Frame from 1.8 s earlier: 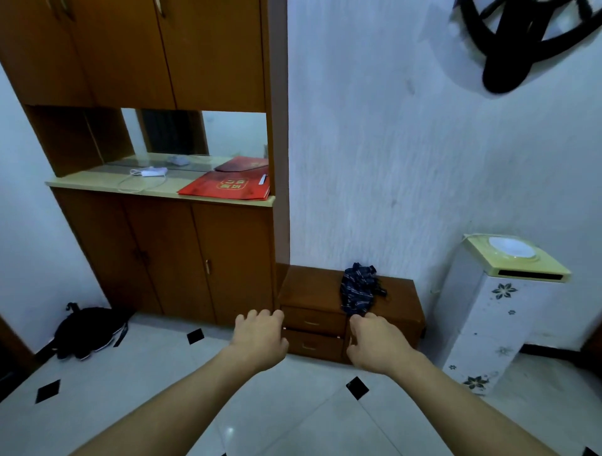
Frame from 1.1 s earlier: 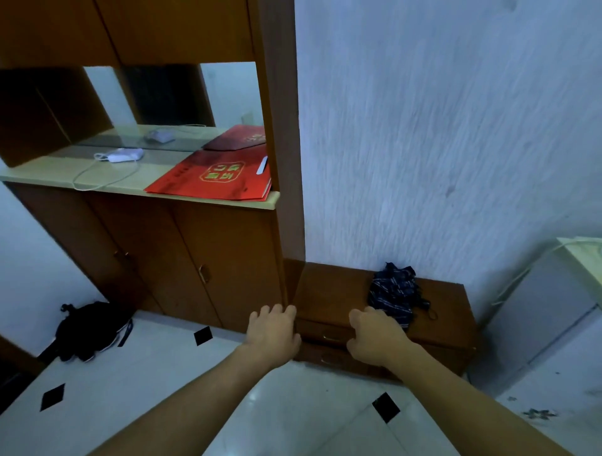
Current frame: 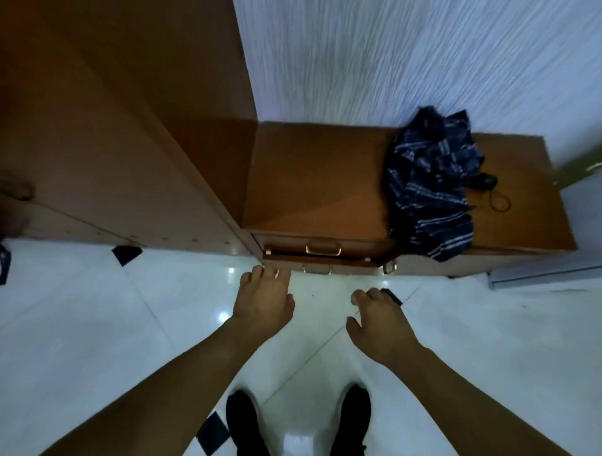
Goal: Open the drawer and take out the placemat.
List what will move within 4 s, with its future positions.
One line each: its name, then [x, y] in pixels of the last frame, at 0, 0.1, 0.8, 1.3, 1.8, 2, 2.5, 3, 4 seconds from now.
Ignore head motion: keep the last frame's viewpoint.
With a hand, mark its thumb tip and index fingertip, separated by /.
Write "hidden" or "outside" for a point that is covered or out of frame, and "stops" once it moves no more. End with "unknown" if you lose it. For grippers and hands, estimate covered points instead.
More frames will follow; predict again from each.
wooden drawer with metal handle: [323, 245] [323, 245] [323, 242] [321, 316] [321, 321] stops
pink rose placemat: hidden hidden hidden [318, 270] [318, 270] [318, 270] [318, 270] [318, 269] [307, 280]
left hand: [290, 291]/[284, 271] [292, 289]/[287, 271] [312, 262]/[320, 251] [310, 340]/[318, 325] [319, 346]/[321, 335] [302, 312]/[301, 301] [297, 292]/[279, 279] [284, 286]/[272, 282] [266, 303]/[262, 285]
right hand: [348, 315]/[352, 301] [345, 316]/[348, 305] [336, 263]/[331, 256] [327, 345]/[321, 325] [326, 339]/[322, 337] [342, 308]/[338, 306] [346, 295]/[358, 292] [343, 285]/[350, 288] [339, 299]/[343, 296]

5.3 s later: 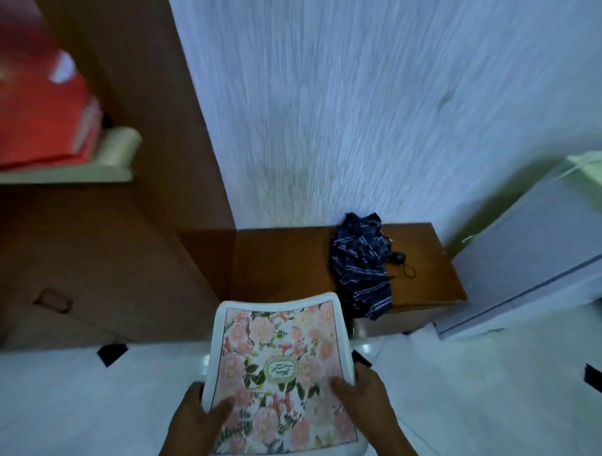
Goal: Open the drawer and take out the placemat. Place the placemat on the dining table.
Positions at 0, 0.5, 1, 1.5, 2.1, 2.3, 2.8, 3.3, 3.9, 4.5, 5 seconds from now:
pink rose placemat: [281, 371] outside hidden hidden hidden hidden hidden hidden hidden hidden hidden
left hand: [233, 398]/[216, 395] outside unknown
right hand: [330, 378]/[336, 376] [275, 427]/[280, 420] unknown

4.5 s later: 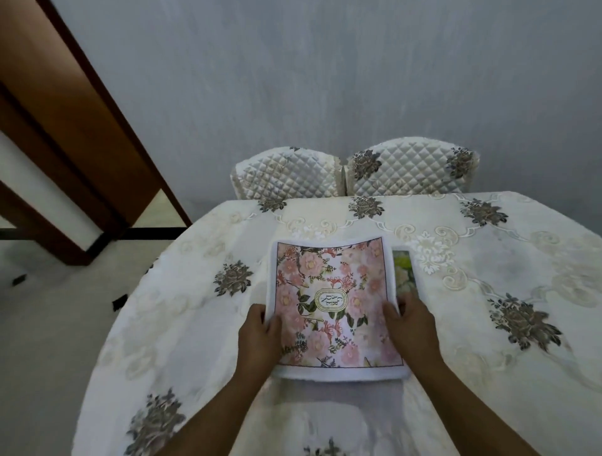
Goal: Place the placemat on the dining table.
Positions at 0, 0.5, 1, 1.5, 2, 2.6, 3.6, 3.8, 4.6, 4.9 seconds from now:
pink rose placemat: [331, 304] [209, 416] [216, 416] [218, 410] [224, 414] [211, 407] stops
green and yellow floral placemat: [404, 273] [404, 273] [404, 273] [404, 273] [404, 273] [404, 273] [404, 273] [361, 294] [368, 299] [420, 363]
left hand: [275, 315]/[270, 323] [130, 429]/[120, 442] outside/[131, 437] [191, 367]/[192, 336] [179, 356]/[176, 328] [134, 450]/[136, 407] [265, 378]/[259, 386] [301, 334]/[295, 333] [319, 297]/[317, 301] [353, 370]/[348, 378]
right hand: [387, 302]/[394, 310] [261, 424]/[271, 444] outside [194, 364]/[211, 332] [253, 357]/[274, 330] outside/[250, 426] [372, 395]/[379, 404] [414, 340]/[423, 344] [435, 304]/[442, 314] [526, 396]/[544, 418]

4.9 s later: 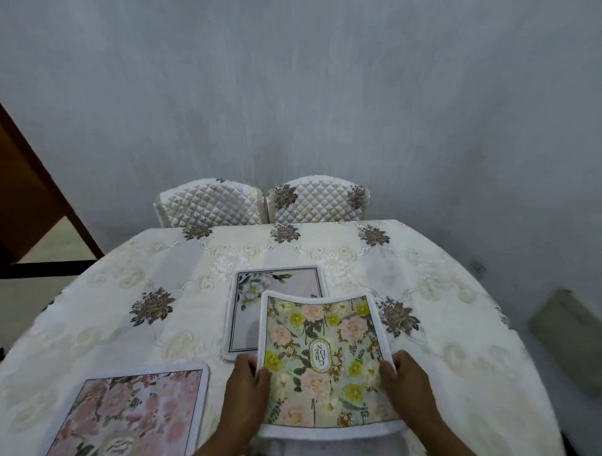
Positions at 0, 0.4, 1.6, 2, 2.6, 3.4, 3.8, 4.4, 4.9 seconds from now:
green and yellow floral placemat: [323, 359] [396, 411] [407, 417] [405, 420] [412, 406] stops
white placemat with corner flowers and script: [271, 293] [271, 293] [271, 293] [271, 293] [271, 293] [271, 293] [271, 293] [272, 305] [292, 307]
left hand: [263, 368]/[258, 373] [339, 425]/[329, 434] [378, 374]/[361, 351] [381, 362]/[359, 338] [400, 444]/[377, 409] outside/[373, 414] [284, 368]/[266, 348] [230, 320]/[218, 319] [236, 307]/[236, 315]
right hand: [385, 364]/[394, 376] [479, 429]/[505, 452] [427, 382]/[425, 353] [408, 363]/[404, 337] [435, 453]/[425, 412] [475, 438]/[463, 409] [390, 405]/[389, 384] [308, 308]/[316, 320] [340, 305]/[344, 319]

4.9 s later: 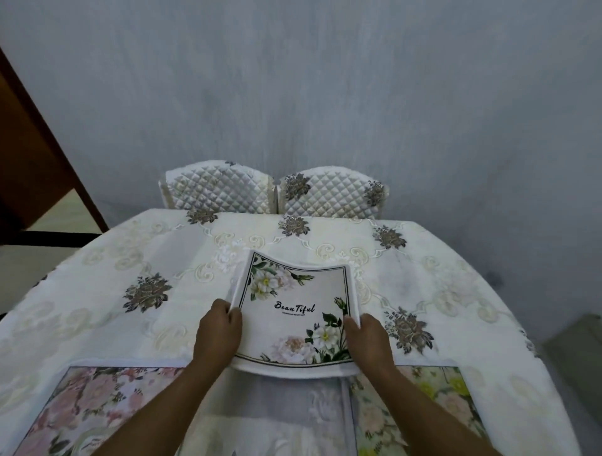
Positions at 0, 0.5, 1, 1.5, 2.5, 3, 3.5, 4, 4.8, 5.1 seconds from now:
white placemat with corner flowers and script: [294, 312] [509, 407] outside outside outside [544, 173] [478, 145] [422, 135] [337, 152] [355, 172]
left hand: [233, 308]/[232, 317] [414, 392]/[417, 411] outside outside outside [525, 171]/[530, 175] [479, 146]/[483, 151] [425, 144]/[432, 147] [363, 161]/[370, 163] [397, 176]/[402, 175]
right hand: [349, 317]/[352, 333] outside outside outside outside [594, 171]/outside [503, 138]/[513, 142] [438, 123]/[448, 125] [327, 137]/[335, 135] [322, 161]/[324, 153]

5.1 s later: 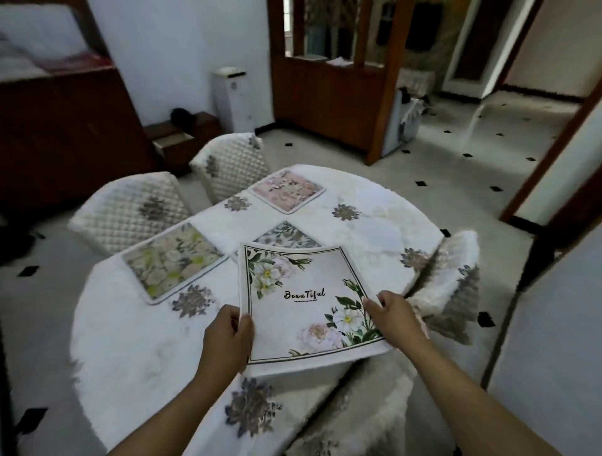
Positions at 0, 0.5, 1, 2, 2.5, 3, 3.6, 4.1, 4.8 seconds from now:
white placemat with corner flowers and script: [306, 301] [245, 331] [257, 353] [252, 359] [250, 352] stops
blue wildflower placemat: [285, 238] [285, 238] [285, 238] [285, 238] [285, 238] [285, 238] [285, 238] [288, 255] [297, 254]
left hand: [246, 316]/[241, 329] [201, 378]/[201, 390] [219, 425]/[222, 434] [210, 357]/[194, 347] [225, 382]/[205, 375] [229, 419]/[211, 408] [231, 394]/[217, 395] [268, 275]/[259, 277] [273, 255]/[272, 265]
right hand: [366, 301]/[384, 315] [295, 314]/[309, 317] [298, 338]/[311, 337] [238, 329]/[229, 313] [261, 352]/[250, 334] [283, 361]/[270, 340] [286, 336]/[279, 324] [332, 245]/[336, 244] [334, 250]/[336, 253]

